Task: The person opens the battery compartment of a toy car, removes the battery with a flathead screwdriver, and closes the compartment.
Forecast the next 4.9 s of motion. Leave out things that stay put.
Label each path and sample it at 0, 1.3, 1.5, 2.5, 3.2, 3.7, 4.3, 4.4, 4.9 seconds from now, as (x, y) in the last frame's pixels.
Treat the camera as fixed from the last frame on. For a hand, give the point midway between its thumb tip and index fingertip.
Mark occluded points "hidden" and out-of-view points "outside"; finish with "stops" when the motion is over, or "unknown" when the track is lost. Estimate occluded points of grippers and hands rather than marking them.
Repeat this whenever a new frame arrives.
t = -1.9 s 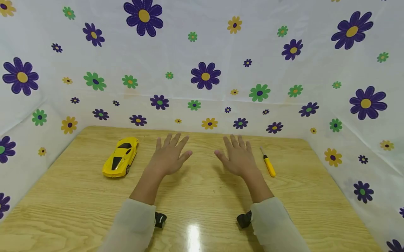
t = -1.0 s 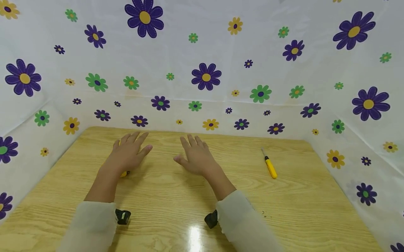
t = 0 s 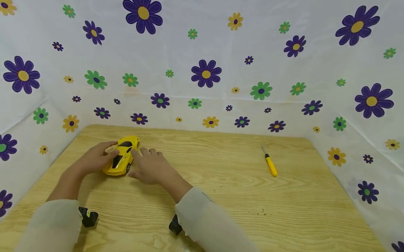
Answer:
yellow toy car: (122, 156) (123, 156) (124, 156) (141, 157) (158, 158) (171, 157) (188, 157) (192, 157) (204, 159)
left hand: (123, 146) (123, 150) (124, 151) (141, 153) (157, 154) (170, 154) (186, 153) (189, 154) (201, 155)
right hand: (133, 160) (125, 164) (126, 165) (144, 167) (162, 166) (175, 166) (193, 165) (197, 166) (209, 167)

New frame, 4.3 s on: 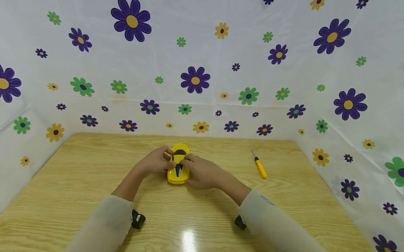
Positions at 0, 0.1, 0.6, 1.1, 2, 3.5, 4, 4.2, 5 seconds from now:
yellow toy car: (179, 163) (183, 163) (195, 165) (195, 165) (196, 164) (196, 165) (195, 164) (195, 164) (199, 167)
left hand: (177, 159) (181, 159) (193, 161) (192, 156) (193, 155) (191, 161) (187, 161) (187, 161) (189, 170)
right hand: (184, 171) (188, 171) (201, 172) (201, 172) (203, 172) (207, 173) (204, 176) (205, 176) (214, 173)

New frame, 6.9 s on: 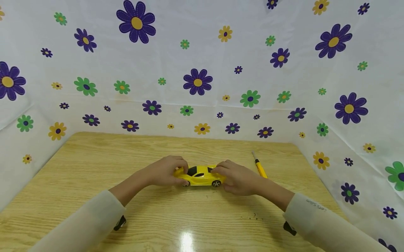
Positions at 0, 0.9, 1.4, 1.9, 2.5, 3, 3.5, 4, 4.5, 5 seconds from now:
yellow toy car: (200, 176) (201, 173) (200, 170) (200, 169) (200, 169) (199, 168) (198, 165) (199, 162) stops
black battery compartment cover: hidden hidden hidden (200, 172) (200, 171) (200, 169) (200, 165) (200, 162) stops
left hand: (189, 179) (188, 172) (187, 169) (185, 166) (184, 166) (183, 162) (182, 157) (183, 154) stops
right hand: (218, 177) (220, 174) (220, 168) (220, 165) (221, 164) (221, 160) stops

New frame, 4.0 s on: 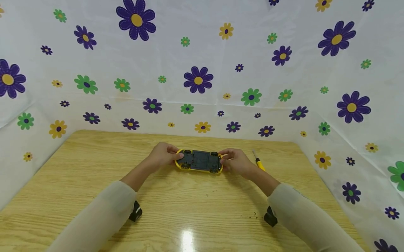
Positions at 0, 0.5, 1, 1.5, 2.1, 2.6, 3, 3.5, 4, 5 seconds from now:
left hand: (184, 153) (184, 151) (183, 151) (186, 148) (200, 162) (198, 163) (197, 162) (196, 161) (196, 159) (196, 157)
right hand: (220, 157) (221, 156) (221, 156) (221, 156) (221, 157) (220, 157) (216, 159) (215, 166) (211, 171) (207, 173)

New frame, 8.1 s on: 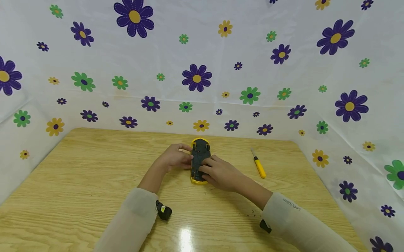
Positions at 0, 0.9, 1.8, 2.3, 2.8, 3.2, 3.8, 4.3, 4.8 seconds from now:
right hand: (202, 173) (201, 180) (206, 162) (208, 155) (207, 158) (207, 160) stops

